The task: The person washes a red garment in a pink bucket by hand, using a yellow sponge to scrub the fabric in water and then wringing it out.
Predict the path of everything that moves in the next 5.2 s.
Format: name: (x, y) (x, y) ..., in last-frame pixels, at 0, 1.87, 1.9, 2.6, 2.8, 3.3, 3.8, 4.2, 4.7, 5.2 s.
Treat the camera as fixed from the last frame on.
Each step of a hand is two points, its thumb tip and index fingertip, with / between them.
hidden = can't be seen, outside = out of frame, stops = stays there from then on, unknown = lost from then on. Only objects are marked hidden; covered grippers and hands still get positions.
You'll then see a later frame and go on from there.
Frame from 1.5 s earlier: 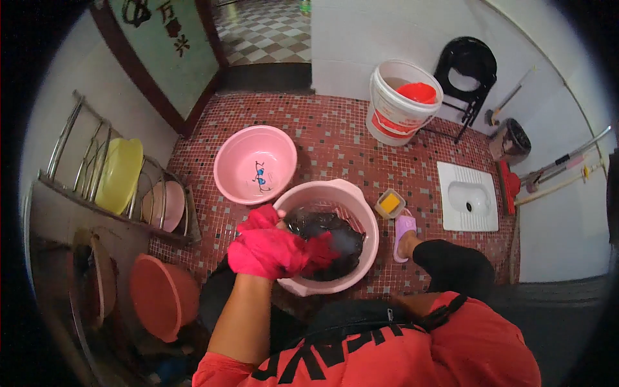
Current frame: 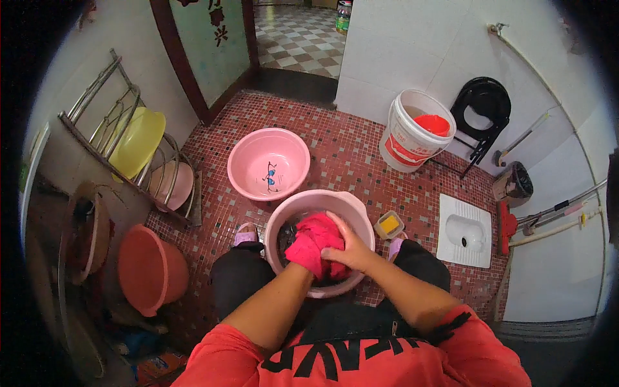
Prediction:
red garment: (315, 244) (319, 240) (332, 255) (330, 259) (347, 235) (319, 239) (343, 229) (352, 224) (333, 258) (335, 254)
left hand: (341, 245)/(340, 228) (321, 225)/(333, 228) (327, 225)/(339, 228) (313, 218)/(329, 222) (307, 214)/(323, 220) (314, 217)/(326, 223) (325, 213)/(340, 225) (333, 211)/(347, 212) (324, 221)/(338, 231) (325, 229)/(338, 232)
right hand: (323, 252)/(329, 215) (311, 237)/(316, 232) (320, 227)/(326, 225) (320, 228)/(324, 217) (314, 231)/(320, 227) (318, 234)/(322, 224) (338, 204)/(342, 204) (361, 189)/(366, 190) (320, 227)/(327, 228) (323, 222)/(329, 224)

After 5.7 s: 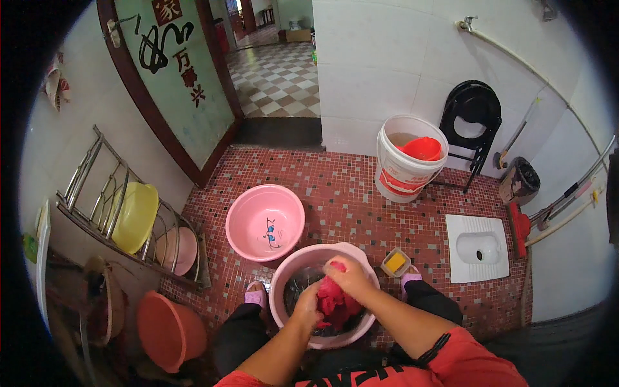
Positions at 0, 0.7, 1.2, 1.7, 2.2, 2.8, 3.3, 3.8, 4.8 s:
red garment: (336, 298) (337, 307) (327, 304) (347, 277) (326, 285) (336, 300) (320, 296) (341, 309) (335, 286)
left hand: (315, 277)/(332, 280) (324, 282)/(340, 284) (309, 274)/(323, 276) (335, 302)/(332, 296) (291, 274)/(311, 268) (309, 285)/(318, 286) (320, 285)/(333, 286) (329, 285)/(343, 287) (314, 274)/(321, 268)
right hand: (322, 273)/(325, 273) (322, 278)/(331, 279) (316, 287)/(327, 283) (349, 249)/(346, 243) (337, 261)/(331, 259) (307, 306)/(311, 296) (314, 294)/(315, 285) (325, 276)/(329, 269) (341, 255)/(340, 251)

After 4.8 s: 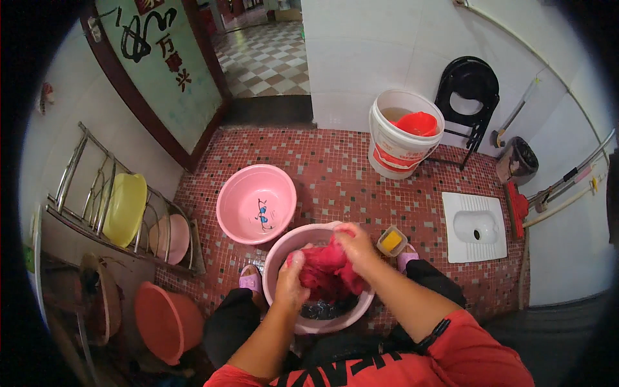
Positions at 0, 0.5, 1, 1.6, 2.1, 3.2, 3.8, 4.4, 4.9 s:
red garment: (327, 269) (343, 283) (328, 282) (326, 294) (342, 284) (328, 290) (310, 272) (323, 300) (329, 298)
left hand: (303, 257)/(311, 251) (303, 268)/(312, 268) (299, 268)/(311, 270) (312, 266)/(324, 264) (290, 260)/(305, 262) (321, 262)/(338, 261) (291, 249)/(295, 255) (302, 263)/(322, 264) (315, 267)/(335, 265)
right hand: (332, 236)/(330, 231) (299, 288)/(301, 283) (298, 290)/(301, 288) (311, 265)/(316, 265) (301, 281)/(301, 278) (318, 248)/(324, 253) (311, 256)/(310, 251) (309, 277)/(313, 274) (312, 258)/(318, 255)

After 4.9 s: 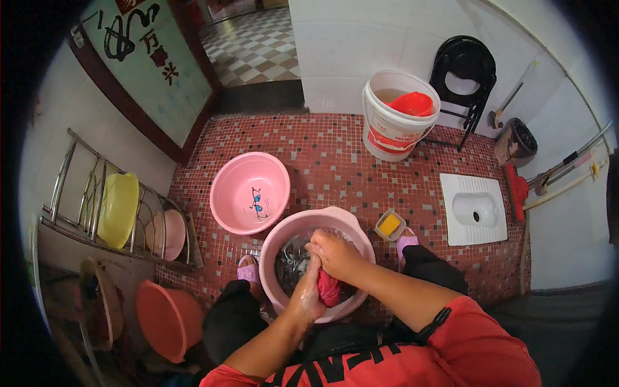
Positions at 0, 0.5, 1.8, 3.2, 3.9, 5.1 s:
red garment: (329, 286) (292, 255) (333, 263) (340, 246) (331, 286) (328, 280)
left hand: (313, 255)/(334, 252) (258, 233)/(266, 225) (303, 255)/(316, 256) (334, 281)/(326, 271) (320, 254)/(330, 251) (316, 250)/(328, 249)
right hand: (310, 245)/(316, 242) (314, 275)/(314, 266) (303, 278)/(306, 274) (345, 222)/(341, 213) (310, 256)/(316, 255) (315, 245)/(320, 246)

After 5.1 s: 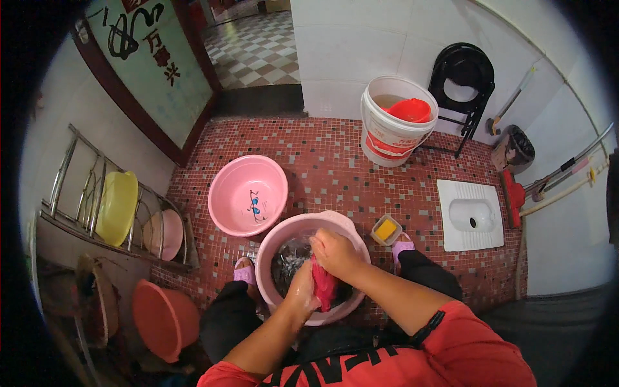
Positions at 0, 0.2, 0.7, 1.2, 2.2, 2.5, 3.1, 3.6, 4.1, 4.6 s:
red garment: (324, 283) (328, 269) (331, 274) (312, 260) (346, 259) (325, 286) (294, 255) (322, 265) (328, 283) (323, 286)
left hand: (313, 253)/(325, 252) (294, 254)/(301, 259) (332, 263)/(343, 265) (267, 233)/(284, 226) (301, 249)/(312, 255) (313, 250)/(336, 251) (236, 239)/(249, 228) (300, 248)/(313, 251) (316, 255)/(331, 254) (316, 253)/(329, 253)
right hand: (312, 247)/(316, 249) (293, 290)/(292, 287) (319, 224)/(321, 226) (320, 240)/(317, 233) (296, 271)/(298, 271) (307, 243)/(318, 248) (330, 257)/(325, 251) (293, 274)/(302, 268) (306, 251)/(315, 248) (305, 255)/(315, 250)

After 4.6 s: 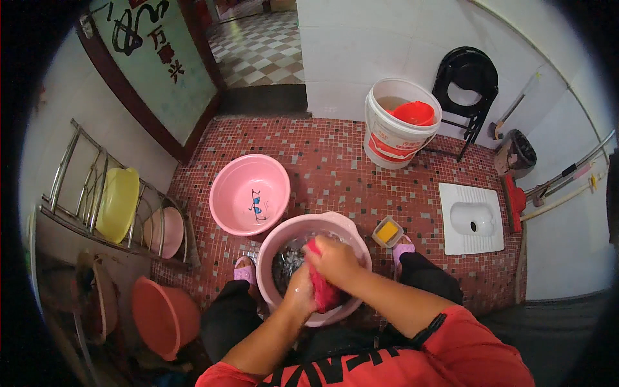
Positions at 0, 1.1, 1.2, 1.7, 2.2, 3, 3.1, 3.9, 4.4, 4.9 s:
red garment: (324, 287) (304, 253) (308, 252) (319, 290) (321, 266) (315, 266) (328, 287) (332, 288) (318, 254) (333, 289)
left hand: (317, 254)/(330, 254) (261, 239)/(279, 226) (274, 239)/(288, 229) (296, 256)/(309, 256) (300, 259)/(307, 259) (298, 256)/(309, 257) (309, 259)/(320, 258) (315, 257)/(331, 258) (299, 246)/(296, 233) (311, 251)/(330, 251)
right hand: (307, 256)/(316, 252) (334, 233)/(324, 224) (329, 226)/(320, 217) (293, 263)/(304, 260) (288, 281)/(299, 274) (292, 279)/(302, 274) (304, 255)/(316, 253) (313, 246)/(322, 245) (329, 223)/(330, 219) (308, 253)/(314, 255)

